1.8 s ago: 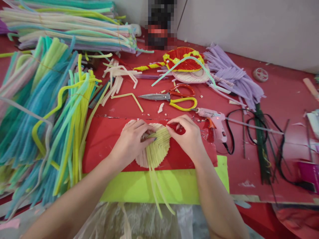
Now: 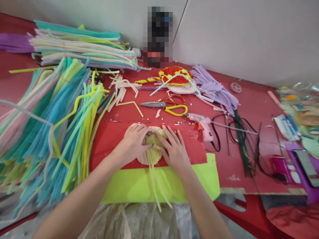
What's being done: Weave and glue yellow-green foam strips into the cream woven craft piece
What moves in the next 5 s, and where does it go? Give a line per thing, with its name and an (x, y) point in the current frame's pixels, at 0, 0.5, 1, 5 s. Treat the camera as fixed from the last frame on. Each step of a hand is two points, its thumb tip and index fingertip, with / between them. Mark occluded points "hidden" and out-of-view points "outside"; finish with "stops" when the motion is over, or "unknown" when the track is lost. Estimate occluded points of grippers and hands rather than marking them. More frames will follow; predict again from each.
cream and yellow-green woven craft piece: (150, 145) (148, 146) (147, 146) (150, 155)
left hand: (151, 141)/(153, 133) (143, 137)/(147, 135) (143, 138)/(147, 135) outside

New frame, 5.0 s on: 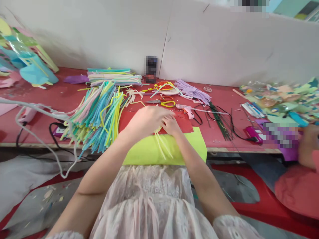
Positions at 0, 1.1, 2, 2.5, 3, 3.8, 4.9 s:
cream and yellow-green woven craft piece: (156, 129) (152, 122) (151, 120) (147, 110) (143, 106) (155, 118) (147, 118)
left hand: (160, 119)/(173, 120) (152, 121)/(155, 116) (147, 118)/(142, 109) (139, 111)/(138, 109) (134, 109)/(136, 108) (148, 118)/(150, 113) (143, 112)/(143, 113)
right hand: (160, 122)/(158, 116) (160, 121)/(158, 114) (163, 119)/(162, 110) (167, 117)/(164, 115) (162, 120)/(158, 111) (164, 115)/(161, 113) (188, 110)/(191, 114)

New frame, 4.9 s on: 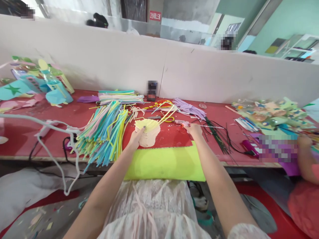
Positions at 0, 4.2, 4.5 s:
cream and yellow-green woven craft piece: (148, 132) (154, 129) (153, 129)
left hand: (145, 127)/(145, 128) (152, 122)/(151, 122) (151, 122)/(150, 122)

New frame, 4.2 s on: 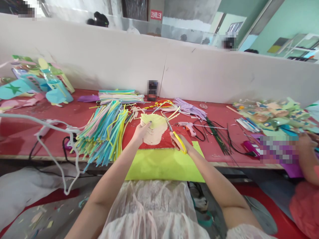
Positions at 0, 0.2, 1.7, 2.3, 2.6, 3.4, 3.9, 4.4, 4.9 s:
cream and yellow-green woven craft piece: (154, 129) (153, 129) (148, 129) (143, 130) (144, 130) (152, 133) (152, 133) (154, 136) (154, 136)
short pale yellow-green strip: hidden hidden hidden (160, 129) (160, 129) (173, 124) (164, 127) (161, 129) (158, 129)
left hand: (152, 123)/(151, 122) (151, 122)/(150, 122) (146, 123)/(145, 122) (139, 124)/(140, 124) (140, 124)/(140, 124) (151, 133)/(148, 126) (150, 132)/(149, 127) (144, 128)/(143, 124) (151, 132)/(151, 129)

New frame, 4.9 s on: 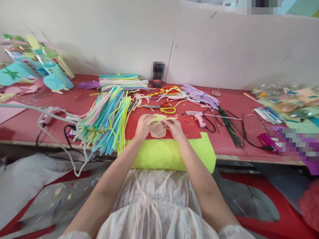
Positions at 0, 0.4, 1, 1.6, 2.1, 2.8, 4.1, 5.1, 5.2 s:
left hand: (155, 122)/(156, 118) (151, 120)/(154, 119) (150, 119)/(152, 118) (157, 124)/(158, 123) (153, 121)/(154, 116) (155, 123)/(157, 122) (160, 130)/(162, 131) (150, 123)/(146, 121) (150, 122)/(146, 120)
right hand: (164, 121)/(164, 121) (173, 116)/(173, 117) (182, 116)/(180, 114) (162, 124)/(159, 124) (162, 123)/(162, 123) (165, 120)/(165, 120) (165, 122)/(165, 123) (163, 121)/(165, 121) (162, 121)/(165, 121)

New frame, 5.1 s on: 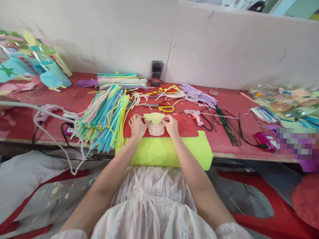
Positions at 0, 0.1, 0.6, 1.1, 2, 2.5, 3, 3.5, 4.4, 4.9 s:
short pale yellow-green strip: (162, 119) (162, 119) (178, 102) stops
long pale yellow-green strip: hidden hidden hidden hidden (127, 110) (142, 105) (173, 127) (179, 117) (167, 119) (166, 118)
left hand: (149, 121)/(144, 119) (148, 121)/(144, 119) (148, 121)/(144, 117) (145, 119)/(143, 115) (128, 119)/(130, 117) (133, 112)/(133, 110) (159, 122)/(160, 122) (155, 115)/(155, 116) (158, 120)/(156, 123) (156, 120)/(158, 126)
right hand: (161, 119)/(163, 119) (160, 119)/(163, 119) (177, 108)/(177, 108) (182, 99)/(182, 101) (159, 118)/(157, 117) (164, 120)/(164, 110) (167, 116)/(163, 114) (170, 112)/(165, 118) (168, 117)/(168, 121) (167, 117)/(166, 122)

